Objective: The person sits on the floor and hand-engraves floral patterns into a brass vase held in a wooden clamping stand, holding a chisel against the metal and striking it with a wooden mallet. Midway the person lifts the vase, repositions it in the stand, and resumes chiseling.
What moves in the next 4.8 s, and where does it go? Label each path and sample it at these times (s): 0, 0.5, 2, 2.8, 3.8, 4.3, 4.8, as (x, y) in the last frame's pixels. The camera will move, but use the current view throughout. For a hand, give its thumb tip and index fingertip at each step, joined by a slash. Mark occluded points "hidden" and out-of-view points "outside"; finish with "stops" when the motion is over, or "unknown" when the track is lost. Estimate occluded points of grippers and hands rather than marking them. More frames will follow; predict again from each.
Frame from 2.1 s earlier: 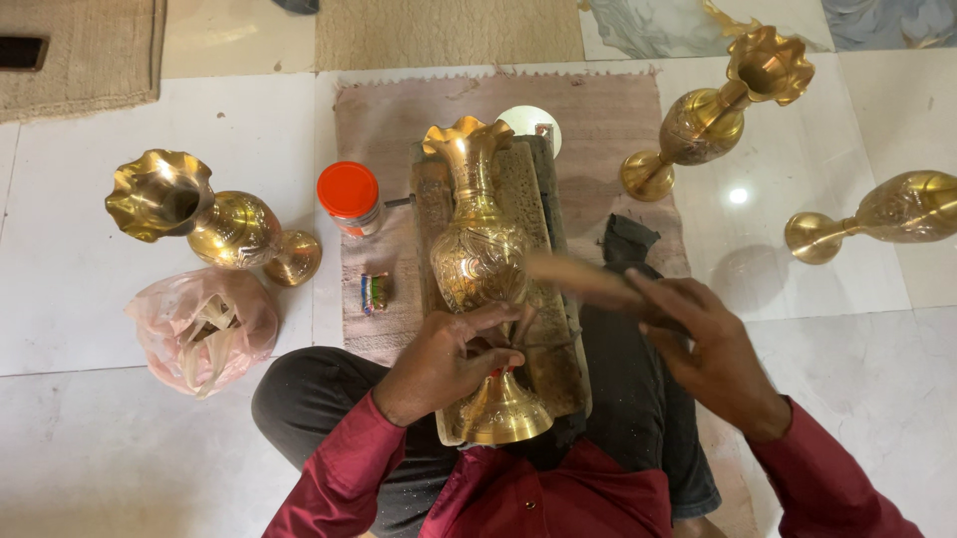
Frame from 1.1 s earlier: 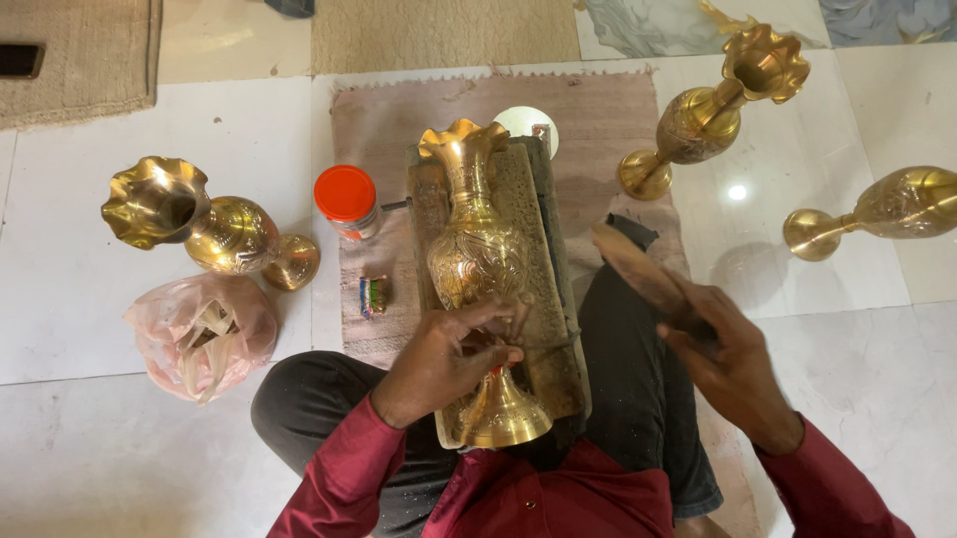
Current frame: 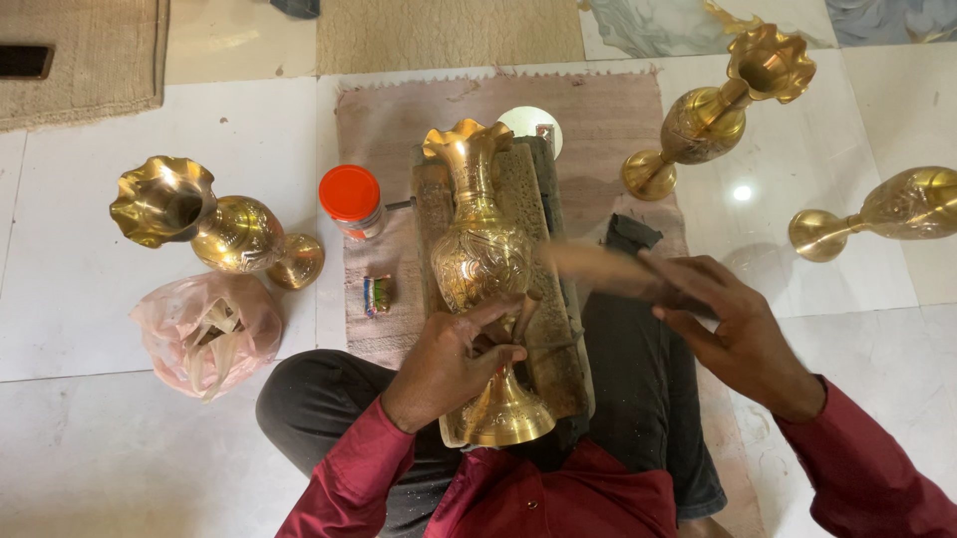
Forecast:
wooden mallet: (621, 275) (646, 249) (606, 293) (596, 277) (650, 247) (622, 274) (618, 278)
right hand: (659, 318)/(646, 255) (663, 317)/(658, 252) (661, 321)/(650, 262) (640, 320)/(623, 259) (663, 302)/(664, 241) (667, 308)/(653, 253) (671, 310)/(658, 258)

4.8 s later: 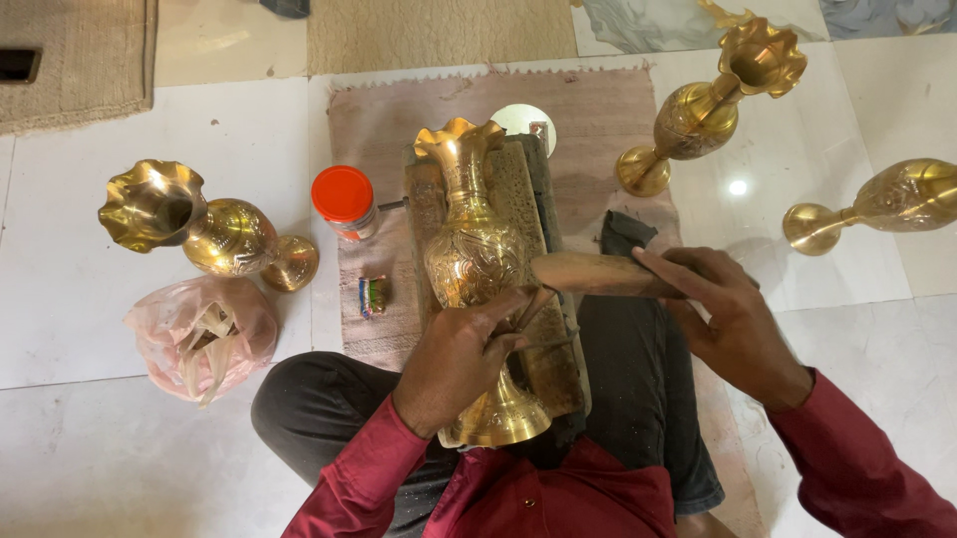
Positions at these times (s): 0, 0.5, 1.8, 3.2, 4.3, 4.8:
wooden mallet: (613, 275) (625, 268) (661, 230) (652, 238) (623, 271) (714, 332)
small engraving chisel: (528, 312) (528, 312) (515, 316) (511, 319) (432, 311) (427, 345)
left hand: (522, 340)/(533, 287) (520, 339)/(530, 286) (513, 345)/(523, 289) (511, 350)/(511, 295) (467, 327)/(446, 299) (463, 360)/(451, 364)
right hand: (666, 306)/(653, 255) (668, 302)/(656, 242) (667, 303)/(655, 244) (667, 298)/(660, 238) (654, 317)/(653, 259) (695, 345)/(723, 322)

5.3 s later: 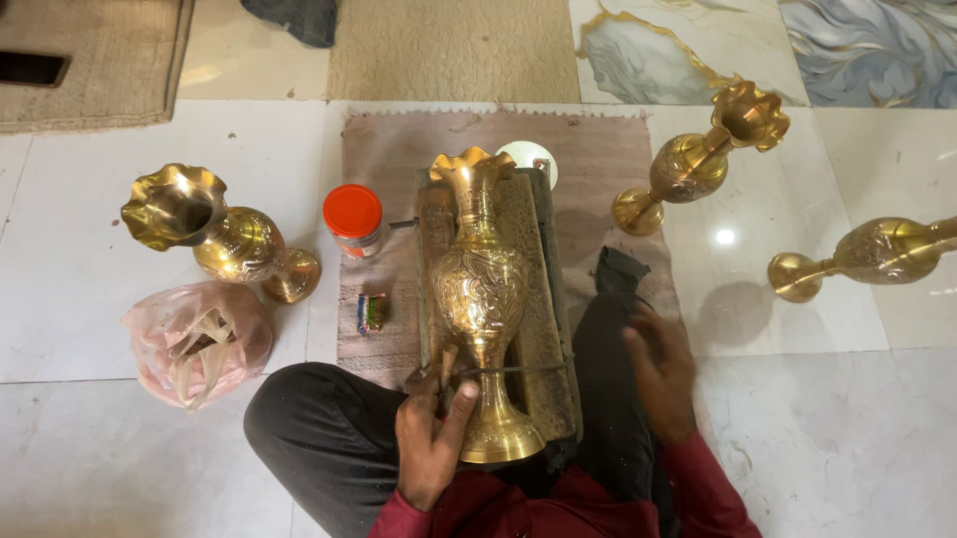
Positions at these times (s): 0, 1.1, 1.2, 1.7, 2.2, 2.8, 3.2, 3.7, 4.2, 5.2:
engraved brass vase: (480, 294) (497, 249) (505, 242) (509, 311) (540, 292) (439, 267) (344, 232) (194, 72) (259, 150) (251, 154)
small engraving chisel: (446, 371) (442, 389) (430, 384) (443, 369) (414, 359) (278, 214) (103, 172) (161, 151) (184, 143) (382, 359)
left hand: (473, 383)/(451, 354) (465, 383)/(454, 368) (447, 368)/(445, 358) (443, 365)/(452, 366) (435, 351)/(443, 355) (428, 286)/(351, 176) (328, 222)/(207, 109) outside (224, 66)/(96, 78) (410, 344)/(413, 335)
right hand: (630, 336)/(640, 306) (466, 305)/(537, 209) (471, 296)/(552, 199) (474, 381)/(586, 317) (488, 353)/(614, 295) (432, 345)/(526, 249) (395, 331)/(436, 218) (643, 332)/(673, 303) (648, 350)/(671, 323) (684, 172)/(714, 151)

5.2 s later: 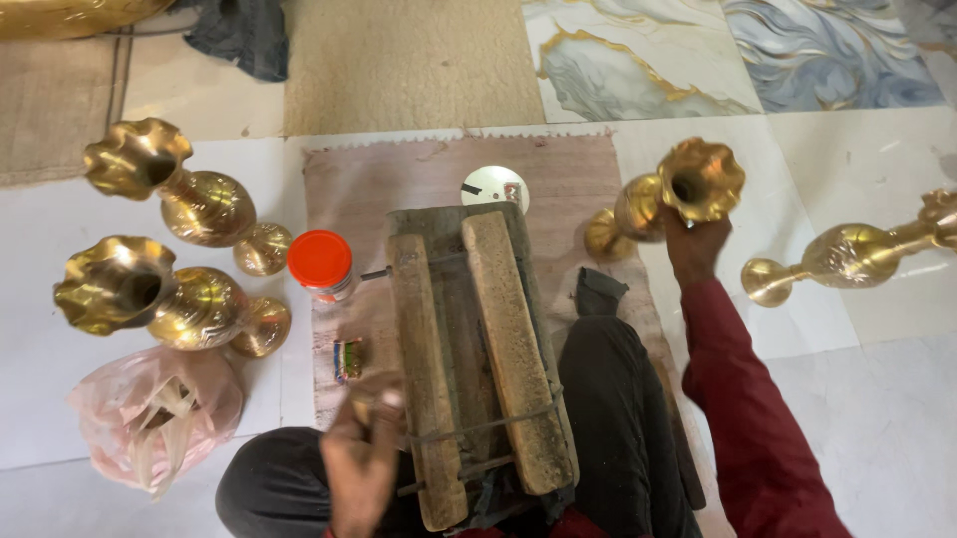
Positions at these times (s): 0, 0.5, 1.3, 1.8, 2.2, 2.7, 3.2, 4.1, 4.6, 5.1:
engraved brass vase: (655, 203) (742, 254) (518, 329) (470, 383) (434, 264) (441, 241) (452, 274) (455, 306) stops
small engraving chisel: (363, 411) (476, 436) (488, 473) (482, 444) (455, 407) (433, 401) (435, 396) (334, 398) (328, 387) (347, 382)
left hand: (392, 392)/(395, 381) (477, 438)/(472, 416) (461, 475)/(478, 434) (459, 446)/(467, 410) (455, 411)/(458, 385) (424, 411)/(437, 362) (430, 417)/(439, 379) (353, 412)/(352, 403) (333, 371)/(337, 370) (366, 394)/(348, 360)
right hand: (653, 190)/(680, 168) (880, 274)/(910, 215) (540, 204)/(541, 198) (455, 276)/(470, 229) (363, 110)/(412, 130) (400, 137)/(426, 126) (495, 402)/(489, 366) (602, 377)/(599, 357) (695, 491)/(706, 488) (669, 498)/(676, 512)

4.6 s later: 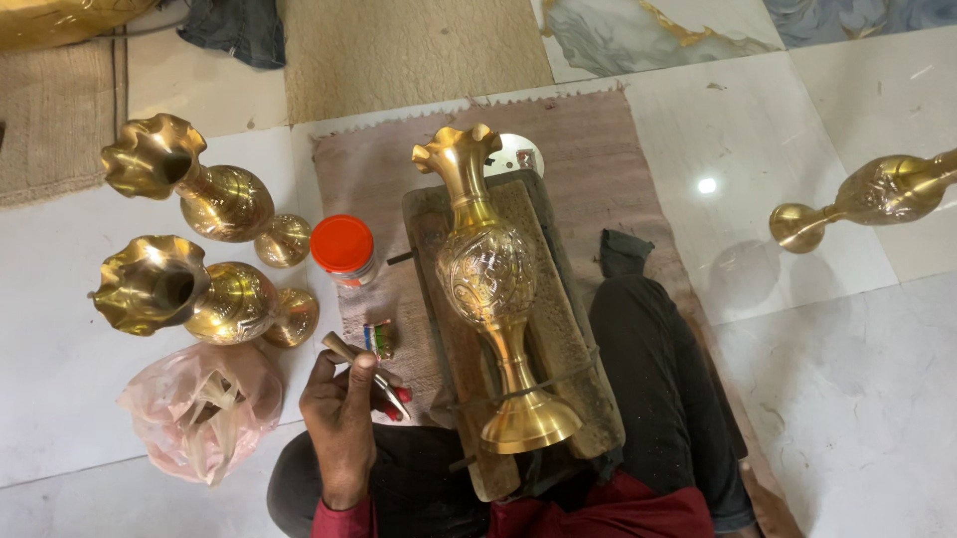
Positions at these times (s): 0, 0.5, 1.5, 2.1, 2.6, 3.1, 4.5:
wooden mallet: hidden hidden (705, 376) (723, 346) (642, 271) (574, 302) (531, 295)
small engraving chisel: (363, 371) (382, 364) (418, 354) (436, 338) (476, 336) (407, 335) (420, 373)
left hand: (367, 354)/(370, 353) (401, 374)/(380, 343) (439, 367)/(421, 337) (467, 366)/(446, 329) (495, 359)/(475, 332) (445, 366)/(431, 340) (455, 378)/(435, 394)
right hand: (732, 444)/(743, 440) (707, 453)/(714, 466) (720, 417)/(718, 409) (731, 352)/(706, 364) (662, 334)/(664, 280) (613, 344)/(607, 300) (536, 342)/(521, 261)

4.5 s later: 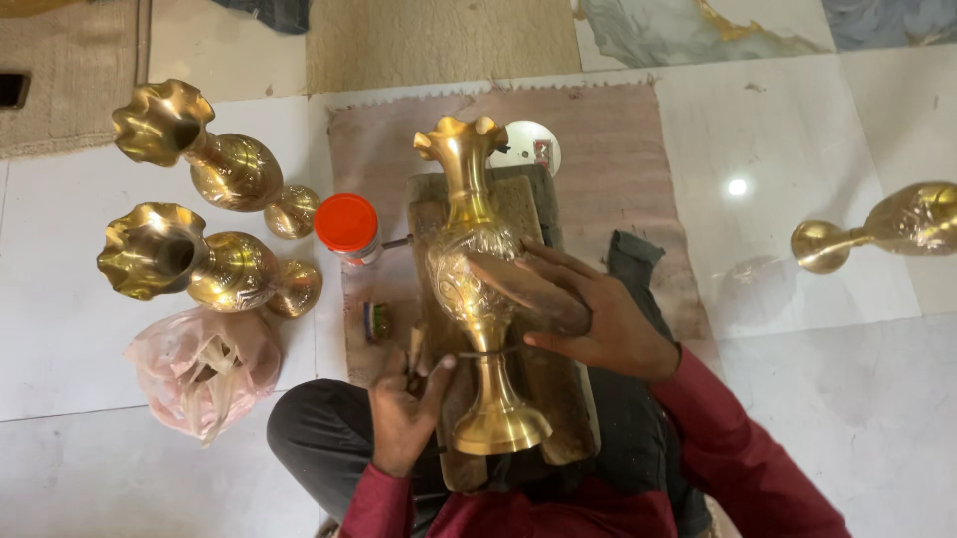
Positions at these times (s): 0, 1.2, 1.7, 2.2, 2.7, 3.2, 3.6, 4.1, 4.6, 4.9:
wooden mallet: (528, 293) (579, 287) (548, 285) (540, 282) (525, 276) (535, 262) (632, 262) (616, 286) (672, 288) (605, 316)
small engraving chisel: (414, 356) (456, 339) (413, 345) (466, 341) (467, 337) (485, 333) (500, 332) (512, 331) (539, 330) (528, 331)
left hand: (448, 364)/(426, 377) (479, 367)/(469, 351) (441, 367)/(414, 322) (484, 366)/(460, 323) (483, 366)/(459, 326) (488, 365)/(478, 323) (498, 362)/(495, 309) (509, 364)/(514, 306) (521, 361)/(540, 311) (513, 365)/(527, 315)
right hand: (528, 340)/(521, 258) (623, 335)/(609, 262) (609, 321)/(588, 258) (609, 310)/(580, 262) (619, 309)/(571, 249) (631, 299)/(581, 246) (678, 312)/(655, 243) (664, 327)/(644, 260) (668, 360)/(670, 304) (651, 362)/(631, 303)

